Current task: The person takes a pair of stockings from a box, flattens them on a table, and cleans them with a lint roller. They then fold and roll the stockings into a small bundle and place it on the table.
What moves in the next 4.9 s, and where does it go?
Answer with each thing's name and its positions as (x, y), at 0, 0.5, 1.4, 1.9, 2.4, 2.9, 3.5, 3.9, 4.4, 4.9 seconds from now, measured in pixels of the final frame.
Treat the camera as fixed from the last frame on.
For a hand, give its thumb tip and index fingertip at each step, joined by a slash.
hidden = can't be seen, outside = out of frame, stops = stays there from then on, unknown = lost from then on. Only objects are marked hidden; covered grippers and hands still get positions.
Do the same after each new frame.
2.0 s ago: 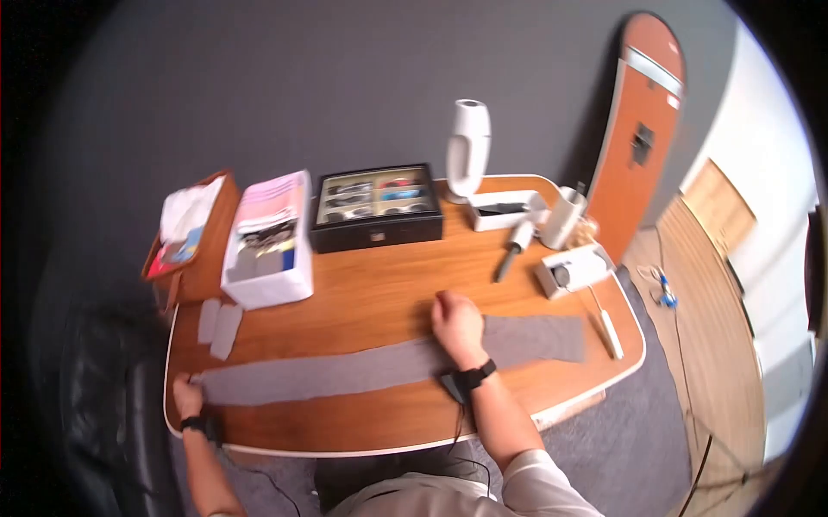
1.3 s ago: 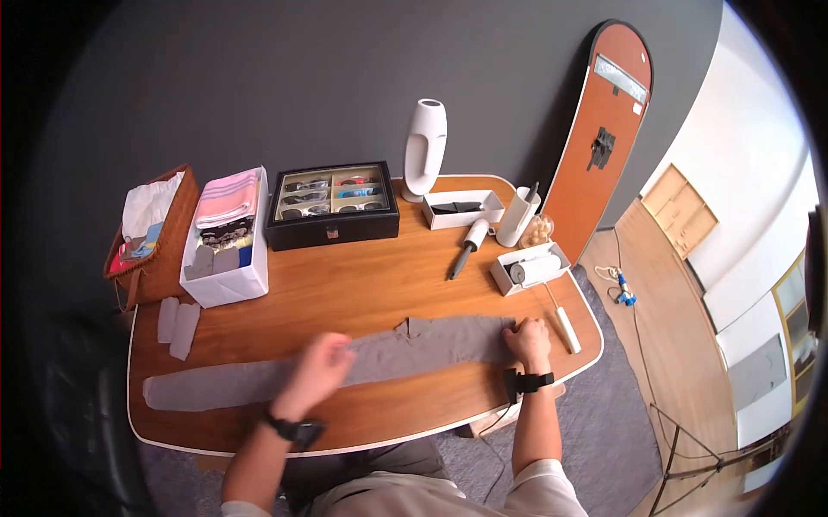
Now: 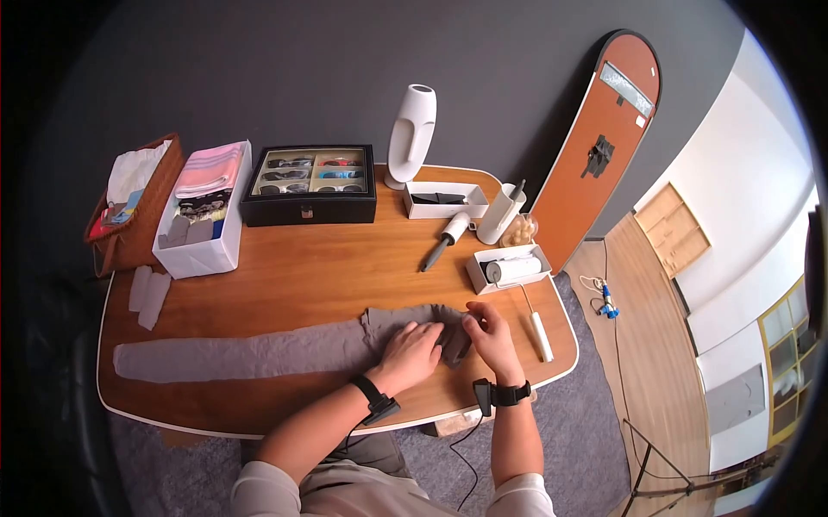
grey stockings: (310, 349) (311, 347) (311, 350) (307, 351) (294, 353) (291, 353) (276, 356) (277, 355) (277, 356) (260, 356)
left hand: (438, 348)/(440, 326) (441, 357)/(447, 344) (452, 377)/(459, 351) (439, 374)/(438, 341) (433, 374)/(429, 341) unknown
right hand: (467, 318)/(471, 302) (477, 327)/(480, 319) (482, 312)/(494, 307) (471, 320)/(487, 321) (446, 316)/(459, 317) (444, 324)/(459, 323) (435, 317)/(433, 300) (404, 344)/(409, 305) (413, 324)/(433, 320) (402, 317)/(409, 296)

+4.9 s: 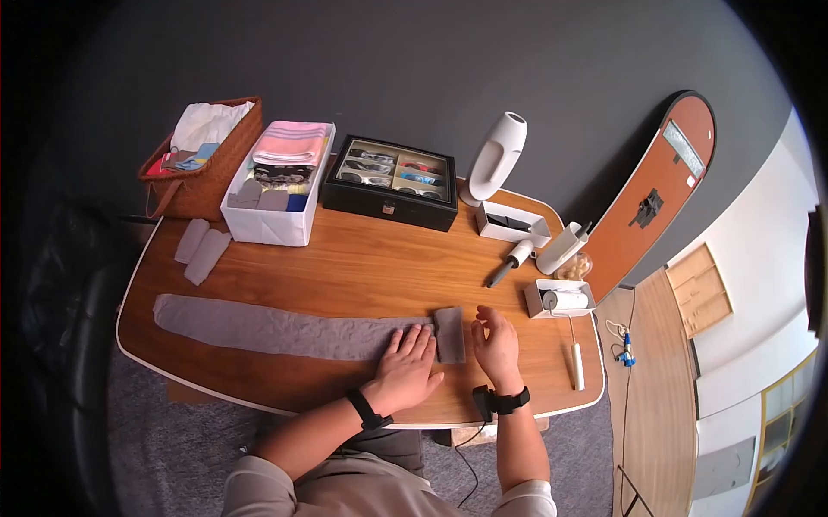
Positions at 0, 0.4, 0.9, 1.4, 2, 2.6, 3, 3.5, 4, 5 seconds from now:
grey stockings: (321, 336) (318, 337) (314, 334) (307, 330) (311, 331) (296, 329) (295, 328) (299, 327) (305, 327) (296, 323)
right hand: (470, 325)/(479, 307) (441, 345)/(451, 311) (448, 326)/(466, 327) (442, 322)/(458, 327) (433, 321)/(449, 328) (411, 328)/(413, 308) (403, 331)/(405, 307) (420, 330)/(440, 332) (423, 322)/(440, 326) (400, 317)/(419, 310)

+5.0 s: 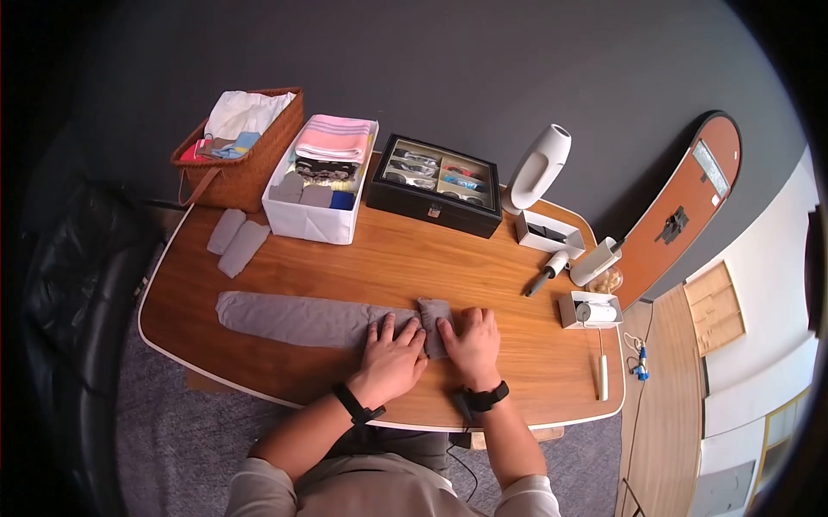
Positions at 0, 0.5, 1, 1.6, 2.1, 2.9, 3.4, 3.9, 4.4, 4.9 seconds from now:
grey stockings: (339, 323) (337, 322) (339, 321) (328, 321) (330, 315) (320, 310) stops
left hand: (423, 362)/(421, 332) (417, 360)/(418, 329) (408, 357)/(406, 326) (396, 356)/(393, 324) (388, 352)/(381, 322) (359, 342)/(352, 315) (363, 360)/(362, 323) (345, 347)/(343, 315) (358, 348)/(363, 317) (349, 347)/(345, 314)
right hand: (446, 322)/(463, 316) (442, 309)/(459, 301) (442, 316)/(459, 320) (428, 313)/(447, 319) (424, 312)/(441, 317) (410, 308)/(423, 310) (368, 320)/(373, 285) (388, 299)/(402, 288) (373, 309)/(396, 308) (356, 308)/(375, 296)

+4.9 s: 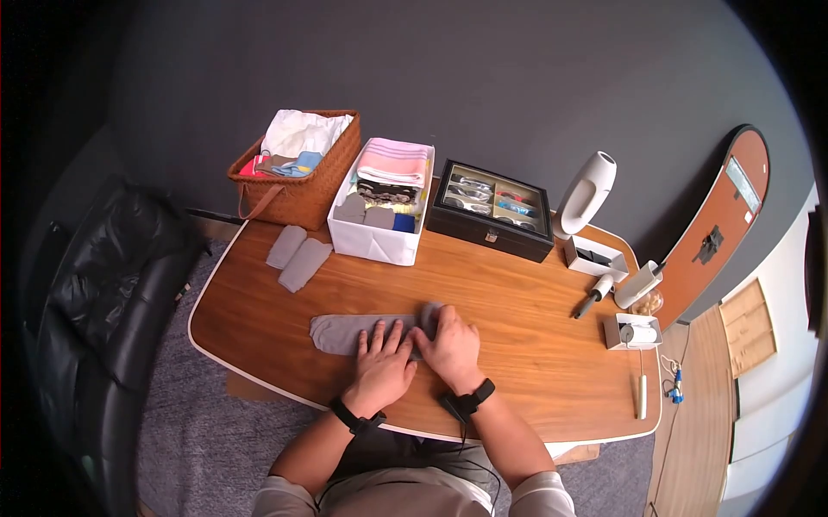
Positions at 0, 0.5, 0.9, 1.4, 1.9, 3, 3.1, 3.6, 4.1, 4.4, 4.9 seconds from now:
grey stockings: (386, 328) (381, 329) (388, 328) (358, 327) (351, 323) (361, 326) (361, 327) (356, 327) (346, 321) (347, 322) (335, 325)
left hand: (412, 363)/(410, 332) (409, 365)/(406, 332) (388, 359)/(383, 328) (349, 355)/(341, 326) (356, 359)/(348, 326) (357, 355)/(341, 313) (352, 357)/(336, 314) (335, 351)/(315, 314) (341, 330)/(325, 324) (339, 326)/(329, 327) (312, 328)/(304, 303)
right hand: (422, 327)/(440, 316) (425, 328)/(444, 331) (411, 330)/(422, 330) (382, 336)/(376, 320) (386, 335)/(392, 322) (371, 350)/(371, 324) (373, 347)/(372, 321) (376, 343)/(369, 315) (381, 346)/(374, 329) (371, 351)/(363, 332) (362, 350)/(353, 324)

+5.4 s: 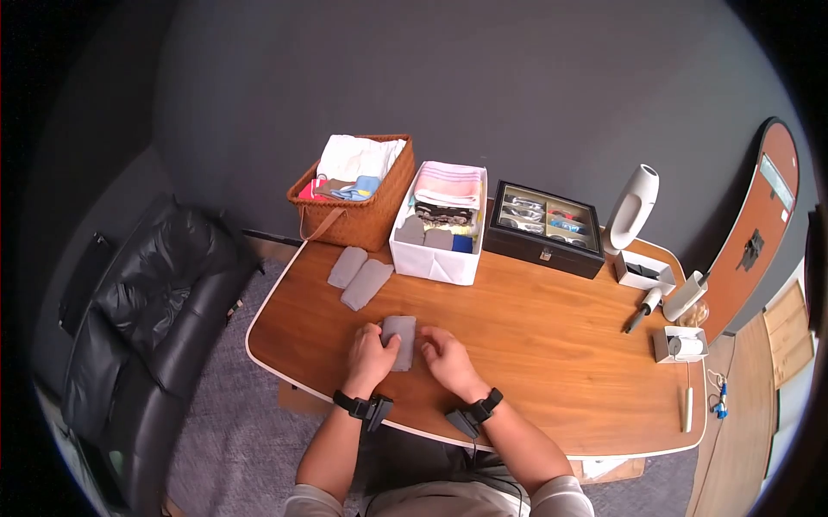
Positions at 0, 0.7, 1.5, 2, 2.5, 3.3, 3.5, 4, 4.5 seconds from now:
grey stockings: (400, 341) (458, 350) (470, 359) (475, 353) (460, 358) (393, 287) (392, 284) stops
left hand: (394, 337)/(380, 331) (434, 340)/(431, 340) (466, 374)/(460, 323) (462, 343)/(467, 338) (458, 341)/(458, 344) (404, 288)/(386, 260) (405, 287)/(383, 263) (383, 272)/(356, 254) (384, 256)/(364, 237)
right hand: (426, 344)/(424, 330) (457, 342)/(457, 332) (472, 373)/(467, 337) (469, 353)/(468, 332) (464, 338)/(465, 322) (482, 340)/(485, 325) stops

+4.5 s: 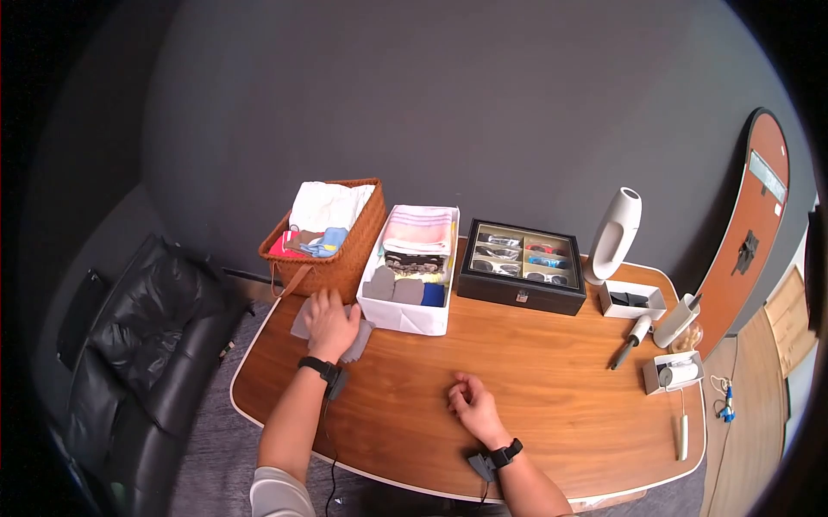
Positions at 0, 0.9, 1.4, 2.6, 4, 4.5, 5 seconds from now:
grey stockings: (408, 291) (400, 289) (414, 326) (483, 415) (457, 416) (470, 419) (486, 421)
left hand: (353, 312)/(332, 293) (408, 295)/(399, 287) (404, 323)/(411, 302) (486, 429)/(467, 394) (432, 410)/(410, 394) (378, 393)/(368, 386) (400, 401)/(394, 394)
right hand: (453, 393)/(456, 378) (457, 391)/(460, 374) (455, 390)/(456, 377) (494, 415)/(493, 415) (534, 414)/(535, 411) (575, 414)/(577, 413) (606, 420)/(607, 418)

